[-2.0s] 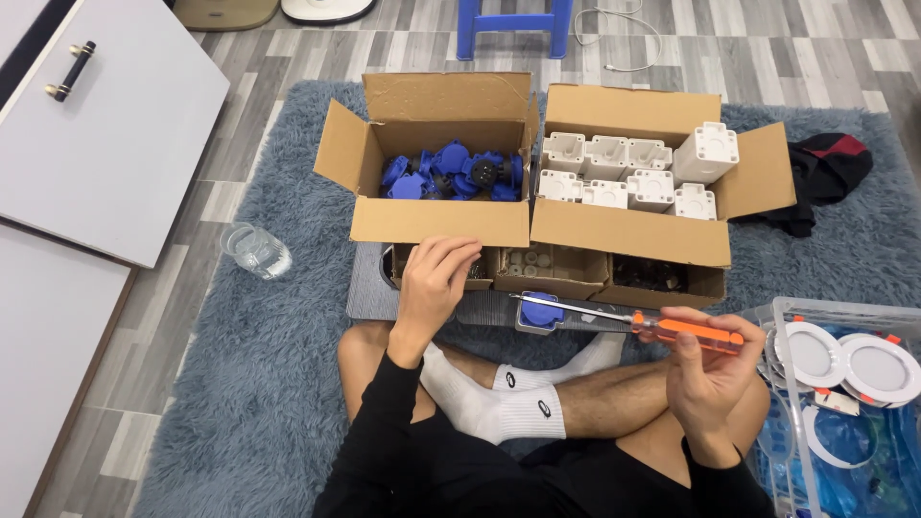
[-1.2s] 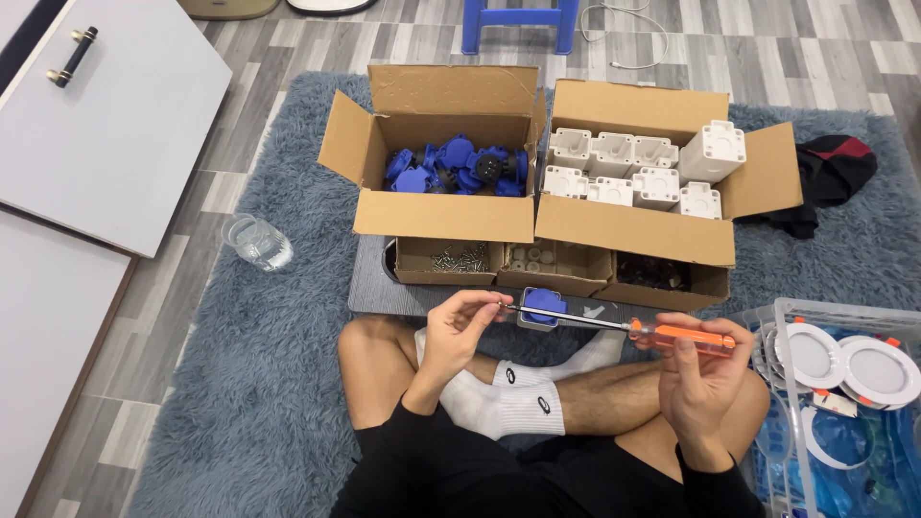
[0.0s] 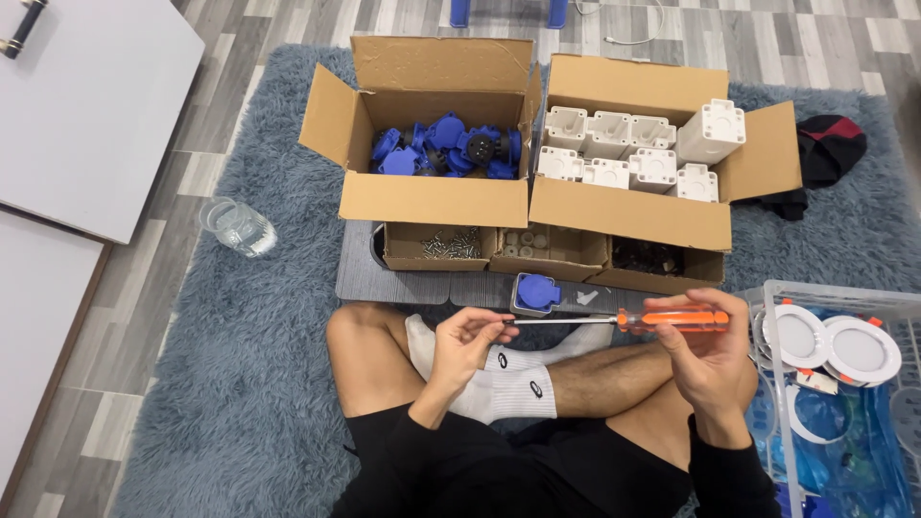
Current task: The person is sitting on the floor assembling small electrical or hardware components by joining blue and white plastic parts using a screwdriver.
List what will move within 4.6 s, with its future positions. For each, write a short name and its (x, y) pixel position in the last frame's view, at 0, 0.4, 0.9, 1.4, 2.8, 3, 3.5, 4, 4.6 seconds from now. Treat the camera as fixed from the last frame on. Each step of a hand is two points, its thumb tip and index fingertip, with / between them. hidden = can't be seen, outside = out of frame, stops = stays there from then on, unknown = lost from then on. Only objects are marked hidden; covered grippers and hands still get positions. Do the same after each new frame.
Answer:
orange-handled screwdriver: (623, 319) (642, 330) (630, 310) (608, 277) (588, 289) stops
small metal screw: (508, 322) (549, 369) (549, 339) (549, 304) stops
left hand: (501, 328)/(501, 320) (551, 382)/(551, 369) (553, 337)/(543, 298) (554, 313)/(544, 283) stops
right hand: (658, 331)/(693, 296) (668, 327)/(733, 264) (649, 324)/(698, 262) (624, 286)/(673, 236) (624, 308)/(596, 231) (604, 303)/(605, 238) (584, 288)/(597, 232) (596, 293)/(611, 231) (597, 306)/(595, 223)

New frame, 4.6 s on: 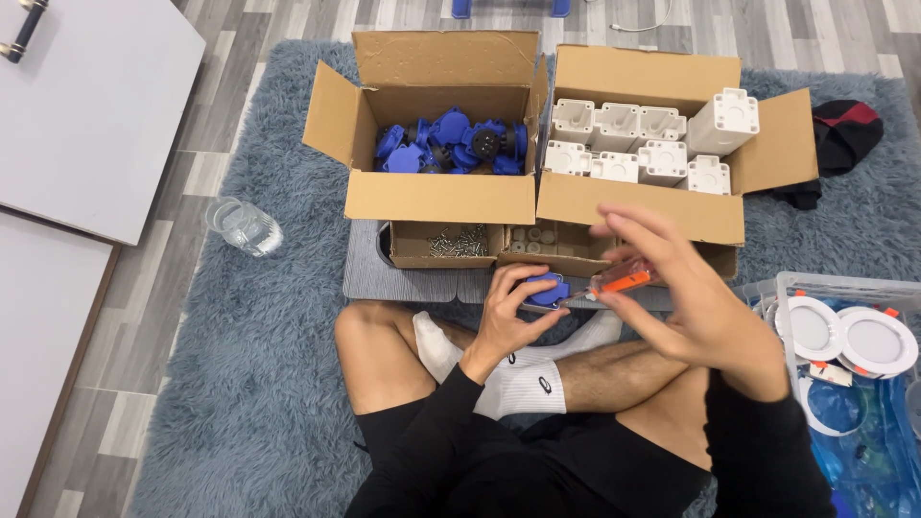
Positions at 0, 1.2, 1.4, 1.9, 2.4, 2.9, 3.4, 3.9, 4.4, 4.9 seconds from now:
orange-handled screwdriver: (599, 286) (596, 291) (593, 285) (601, 287) (592, 279) (589, 292) (595, 282) (585, 272) (537, 255) (517, 249)
right hand: (608, 302)/(607, 218) (628, 314)/(600, 223) (605, 303)/(598, 235) (580, 267)/(603, 225) (597, 302)/(596, 230) (610, 318)/(579, 267) (592, 287)/(619, 237) (618, 284)/(671, 268) (551, 265)/(580, 256) (527, 258)/(547, 247)

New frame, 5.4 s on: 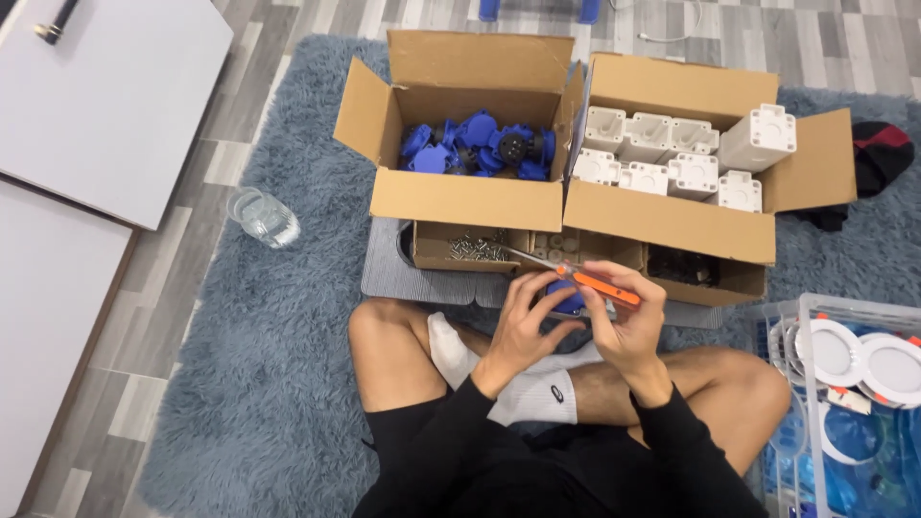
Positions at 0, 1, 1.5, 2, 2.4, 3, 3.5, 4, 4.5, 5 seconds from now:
orange-handled screwdriver: (564, 270) (615, 331) (614, 342) (610, 346) (575, 353) (531, 373) (504, 387) (502, 399) (530, 393) (522, 321)
small metal screw: (499, 245) (493, 312) (499, 329) (498, 339) (505, 363) hidden hidden (546, 347) (561, 331) (565, 323)
left hand: (584, 321)/(575, 288) (489, 318)/(492, 294) (497, 337)/(499, 325) (497, 346)/(501, 337) (550, 367)/(547, 327) (543, 352)/(562, 322) (499, 436)/(499, 398) (496, 426)/(506, 399) (549, 410)/(550, 377) (525, 339)/(487, 287)
right hand: (586, 285)/(617, 279) (659, 348)/(686, 332) (659, 359)/(682, 339) (647, 363)/(677, 338) (590, 356)/(617, 316) (533, 368)/(535, 335) (560, 358)/(562, 348) (532, 396)/(526, 373) (538, 372)/(528, 358) (562, 319)/(581, 294)

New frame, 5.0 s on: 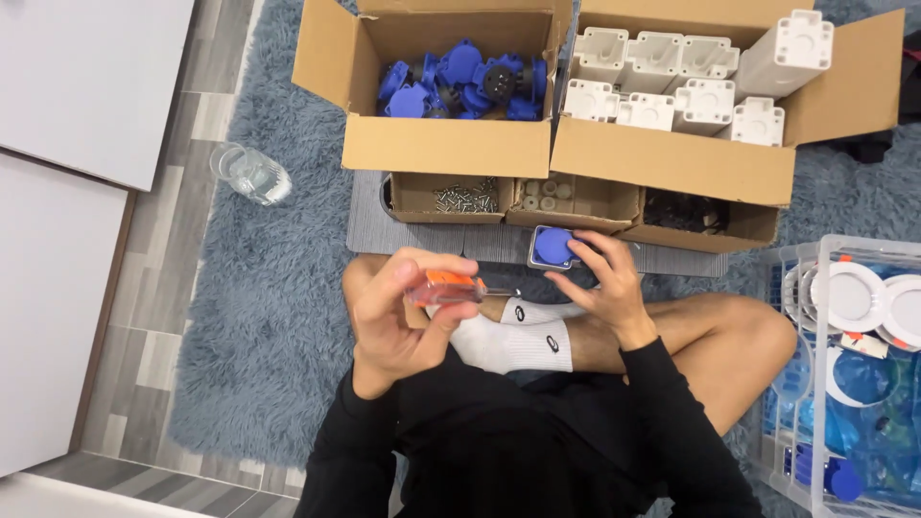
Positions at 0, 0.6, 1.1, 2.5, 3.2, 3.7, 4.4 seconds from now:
orange-handled screwdriver: (469, 291) (507, 240) (510, 230) (551, 248) (544, 248) (553, 254) (564, 241)
small metal screw: (518, 292) (547, 256) (536, 241) hidden hidden hidden hidden
left hand: (477, 308)/(423, 257) (516, 255)/(483, 206) (526, 238)/(506, 191) (551, 241)/(587, 219) (581, 278)/(578, 204) (559, 264)/(584, 226) (577, 252)/(590, 202)

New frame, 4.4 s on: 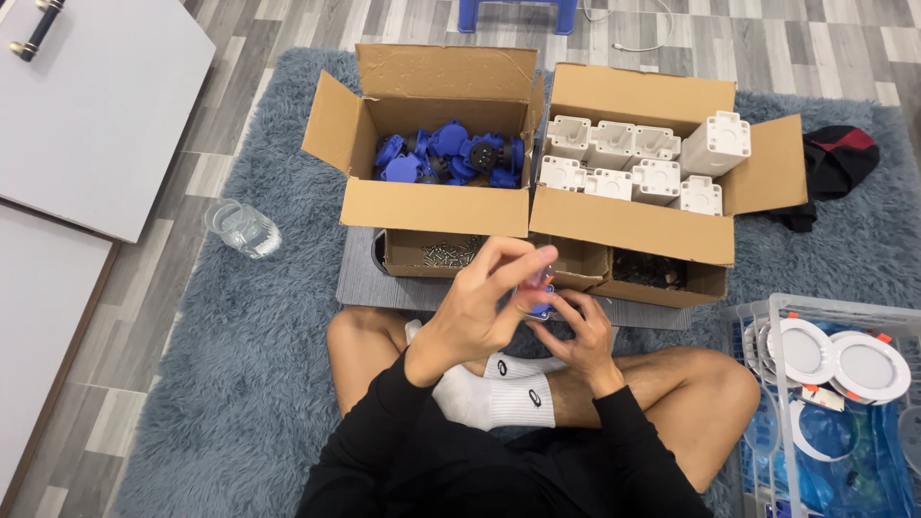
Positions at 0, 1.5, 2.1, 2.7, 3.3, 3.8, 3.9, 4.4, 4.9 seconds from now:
orange-handled screwdriver: (538, 282) (530, 279) (520, 284) (520, 294) (519, 293) (515, 281) (514, 284) (515, 279) (518, 267)
left hand: (550, 293)/(558, 249) (546, 289)/(558, 248) (525, 280)/(552, 259) (556, 325)/(555, 269) (555, 308)/(548, 266) (534, 293)/(546, 256) (540, 289)/(541, 254) (541, 286)/(540, 251) (539, 272)/(541, 238)

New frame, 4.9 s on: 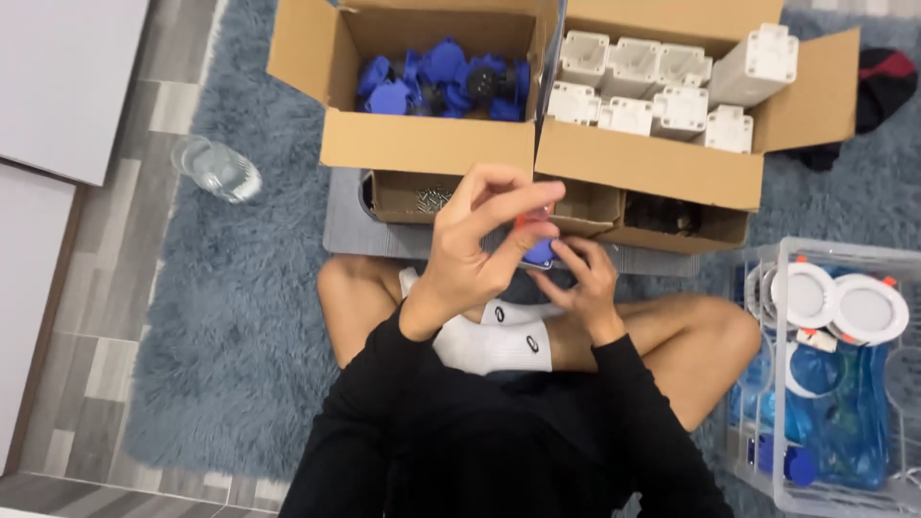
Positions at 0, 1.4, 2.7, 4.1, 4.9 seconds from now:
orange-handled screwdriver: (530, 222) (545, 251) (383, 186) (361, 207) (456, 290)
small metal screw: hidden hidden hidden (449, 190) (546, 317)
left hand: (554, 227)/(559, 188) (564, 254)/(578, 208) (399, 190)/(311, 167) (372, 207)/(252, 201) (454, 295)/(374, 239)
right hand: (535, 270)/(555, 242) (536, 270)/(555, 245) (537, 269)/(558, 245) (534, 273)/(553, 245) (544, 334)/(548, 306)

